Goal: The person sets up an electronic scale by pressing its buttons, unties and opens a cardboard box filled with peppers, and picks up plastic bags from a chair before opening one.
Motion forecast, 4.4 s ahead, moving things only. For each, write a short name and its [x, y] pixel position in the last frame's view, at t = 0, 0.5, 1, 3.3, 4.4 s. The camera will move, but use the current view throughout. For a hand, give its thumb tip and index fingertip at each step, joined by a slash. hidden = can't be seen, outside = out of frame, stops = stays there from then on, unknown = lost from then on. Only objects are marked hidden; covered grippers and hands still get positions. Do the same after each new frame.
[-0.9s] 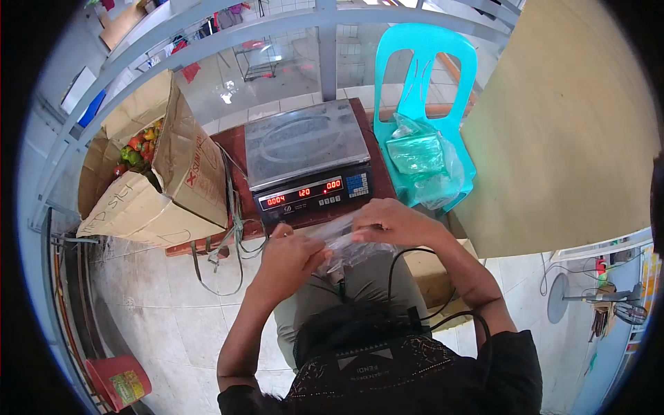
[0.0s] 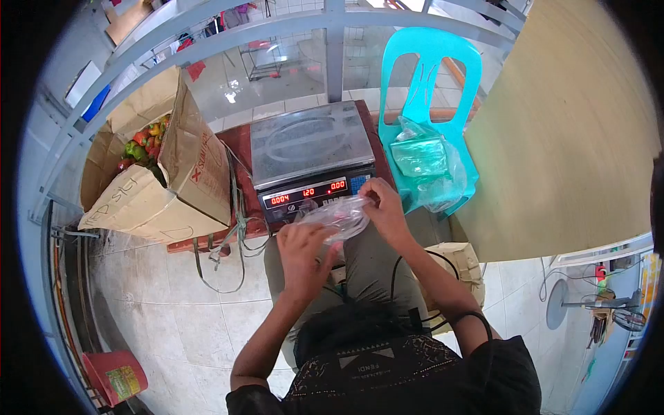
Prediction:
clear plastic bag: [336, 219] [340, 226] [335, 223] [336, 228] [222, 238]
left hand: [335, 249]/[332, 232] [321, 235]/[321, 221] [304, 243]/[304, 230] unknown
right hand: [364, 203]/[365, 193] [354, 220]/[353, 203] [368, 210]/[365, 197] [367, 208]/[362, 197] [253, 237]/[237, 212]

